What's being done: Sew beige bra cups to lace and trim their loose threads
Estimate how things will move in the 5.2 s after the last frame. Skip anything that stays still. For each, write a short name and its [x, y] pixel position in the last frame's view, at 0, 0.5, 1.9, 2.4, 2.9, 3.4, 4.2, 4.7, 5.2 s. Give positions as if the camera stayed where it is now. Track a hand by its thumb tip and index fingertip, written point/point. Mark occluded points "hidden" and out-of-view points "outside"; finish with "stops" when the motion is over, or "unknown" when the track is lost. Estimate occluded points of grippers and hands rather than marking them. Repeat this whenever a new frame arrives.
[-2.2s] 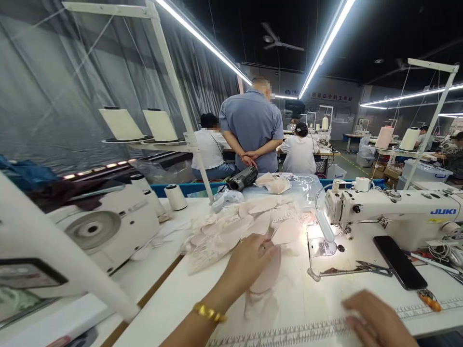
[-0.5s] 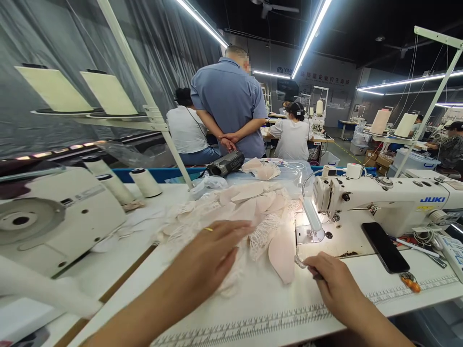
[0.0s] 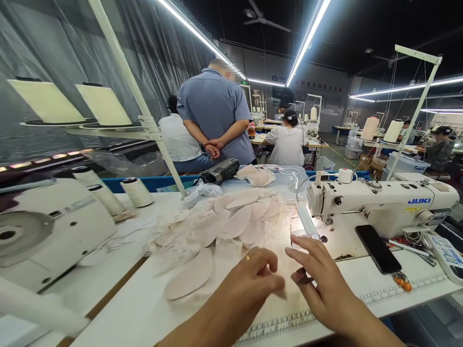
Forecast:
black thread snips: [305, 280] [312, 337] [304, 332] [296, 328] [319, 335] [315, 333] [327, 315] [341, 279] [334, 312]
beige bra cup with lace: [285, 270] outside outside outside outside outside outside outside outside
right hand: [301, 275]/[285, 254] [288, 333]/[288, 335] [311, 346]/[301, 324] outside/[297, 329] [317, 332]/[320, 343] outside [307, 339]/[319, 345] [340, 283]/[333, 287] [318, 315]/[318, 315]

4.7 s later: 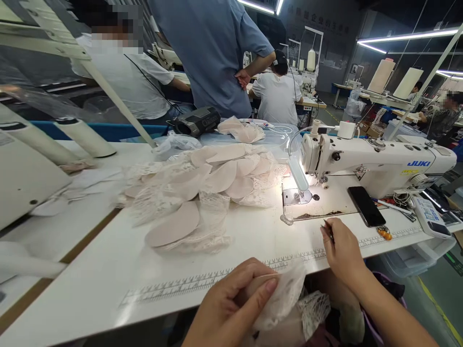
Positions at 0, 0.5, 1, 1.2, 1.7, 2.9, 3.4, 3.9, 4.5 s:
black thread snips: [329, 230] [320, 257] [311, 252] [308, 269] [311, 251] [308, 315] [300, 281] [309, 273] [295, 279]
beige bra cup with lace: [276, 301] [273, 288] [274, 291] [274, 294] [283, 299] [259, 301] [272, 309] [276, 309] [282, 314]
left hand: [279, 274]/[280, 294] [277, 263]/[276, 279] [278, 265]/[277, 284] [279, 268]/[278, 286] [275, 274]/[280, 290] [270, 253]/[265, 263] [280, 258]/[272, 273] [278, 256]/[271, 267] [285, 280]/[285, 284]
right hand: [326, 233]/[320, 237] [304, 258]/[303, 258] [299, 260]/[303, 269] [293, 269]/[294, 270] [298, 258]/[299, 270] [300, 332]/[304, 322] [276, 291]/[291, 295] [279, 291]/[292, 278] [300, 285]/[296, 284]

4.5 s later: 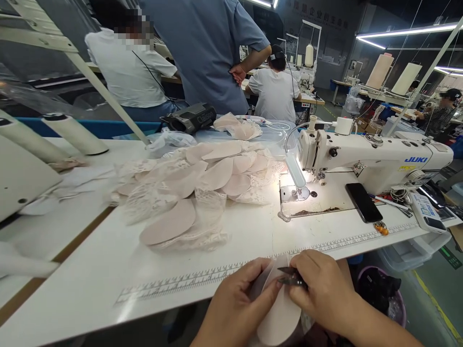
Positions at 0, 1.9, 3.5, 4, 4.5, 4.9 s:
black thread snips: [292, 277] [308, 263] [320, 249] [291, 281] [312, 267] [313, 269]
beige bra cup with lace: [279, 310] [292, 308] [291, 305] [285, 309] [286, 288] [285, 291]
left hand: [281, 277]/[281, 281] [281, 276]/[289, 287] [275, 289]/[289, 296] unknown
right hand: [297, 282]/[293, 282] [294, 263]/[303, 278] [308, 246]/[300, 250] [285, 305]/[272, 302] [290, 269]/[284, 261] [300, 275]/[286, 257]

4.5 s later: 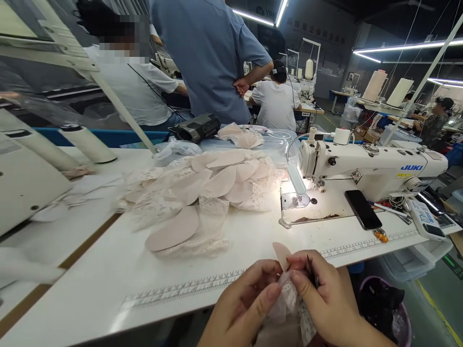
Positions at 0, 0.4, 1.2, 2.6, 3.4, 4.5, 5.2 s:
black thread snips: [312, 273] [313, 274] [326, 262] [291, 272] [310, 272] [326, 270] [300, 283]
beige bra cup with lace: [287, 294] [285, 297] [275, 298] [280, 317] [281, 309] hidden [276, 303]
right hand: [291, 275]/[284, 268] [300, 281]/[287, 263] [307, 269]/[306, 250] [296, 279]/[287, 269] [289, 276]/[290, 287] [307, 283]/[302, 289] [299, 287]/[293, 270]

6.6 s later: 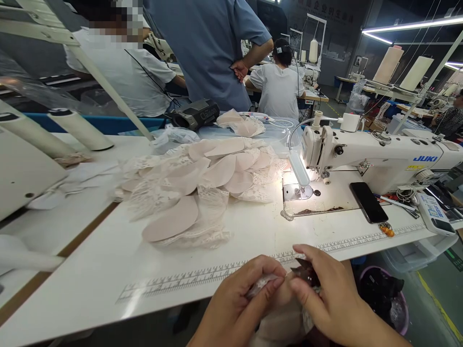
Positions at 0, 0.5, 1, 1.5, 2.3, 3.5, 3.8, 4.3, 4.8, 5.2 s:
black thread snips: [305, 273] [303, 268] [297, 271] [288, 271] [316, 256] [337, 220] stops
beige bra cup with lace: [281, 304] [280, 298] [280, 302] [280, 304] [307, 305] [279, 282] [272, 276] [274, 273] [286, 288] [277, 282]
left hand: [281, 274]/[287, 286] [280, 270]/[286, 276] [279, 273]/[286, 282] [279, 276]/[286, 284] [279, 286]/[293, 267] unknown
right hand: [296, 279]/[291, 273] [300, 277]/[295, 263] [299, 275]/[292, 268] [301, 276]/[286, 268] [303, 246]/[302, 265] [318, 249]/[317, 258] [295, 280]/[282, 284] [286, 287]/[291, 241] [300, 250]/[299, 241] [309, 269]/[305, 272]

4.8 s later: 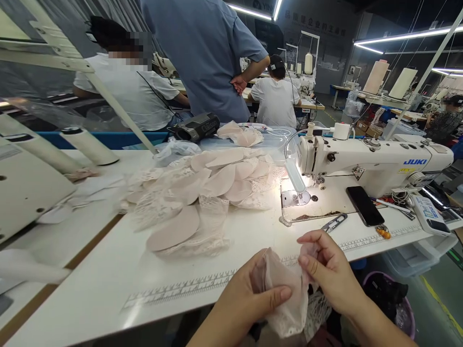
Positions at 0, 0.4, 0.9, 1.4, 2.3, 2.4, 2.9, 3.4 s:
beige bra cup with lace: [284, 292] [275, 287] [275, 289] [277, 292] [277, 288] [277, 289] [276, 292] [275, 300]
left hand: [298, 286]/[288, 268] [288, 274]/[279, 257] [293, 274]/[281, 257] [292, 275]/[281, 256] [291, 270]/[279, 263] [293, 273]/[281, 265] [290, 290]/[279, 295] [293, 282]/[285, 293]
right hand: [297, 254]/[297, 246] [307, 273]/[302, 276] [310, 268]/[314, 279] [312, 255]/[315, 268] [297, 282]/[300, 279] [300, 273]/[301, 284] [301, 274]/[298, 290] [301, 287]/[303, 299]

